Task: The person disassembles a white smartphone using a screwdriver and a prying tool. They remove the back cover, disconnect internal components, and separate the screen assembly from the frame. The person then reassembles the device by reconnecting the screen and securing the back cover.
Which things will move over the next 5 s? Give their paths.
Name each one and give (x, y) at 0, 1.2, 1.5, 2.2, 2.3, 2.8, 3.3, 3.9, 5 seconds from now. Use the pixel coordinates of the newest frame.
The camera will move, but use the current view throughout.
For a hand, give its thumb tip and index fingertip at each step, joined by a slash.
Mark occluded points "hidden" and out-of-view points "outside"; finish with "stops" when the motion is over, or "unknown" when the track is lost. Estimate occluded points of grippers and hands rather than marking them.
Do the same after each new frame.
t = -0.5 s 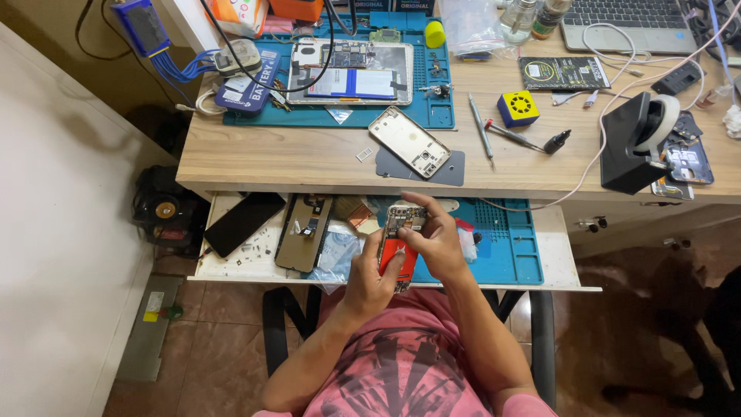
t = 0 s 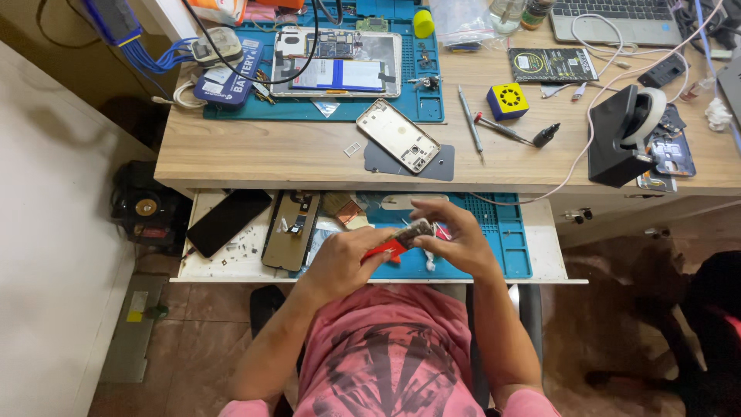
opened phone with red battery: (396, 243) (376, 220) (372, 226) (362, 186) (360, 187) (347, 193) (325, 196) (314, 205) (424, 135)
white-gold phone back cover: (397, 136) (354, 134) (286, 147) (288, 154) stops
dark grey phone-shaped sheet: (410, 162) (410, 162) (410, 162) (410, 162) (410, 162) (408, 162) (404, 164) (411, 136) (313, 62)
left hand: (392, 251)/(399, 232) (368, 224)/(378, 215) (364, 231)/(373, 222) (353, 195)/(359, 179) (349, 196)/(357, 179) (337, 203)/(346, 184) (318, 203)/(327, 191) (307, 213)/(315, 199) (410, 148)/(419, 136)
right hand: (411, 242)/(415, 202) (375, 159)/(357, 101) (294, 169)/(283, 122) (409, 178)/(409, 163) (408, 175)/(403, 157) (401, 192)/(404, 153) (399, 191)/(386, 150) (409, 147)/(403, 147) (437, 137)/(448, 117)

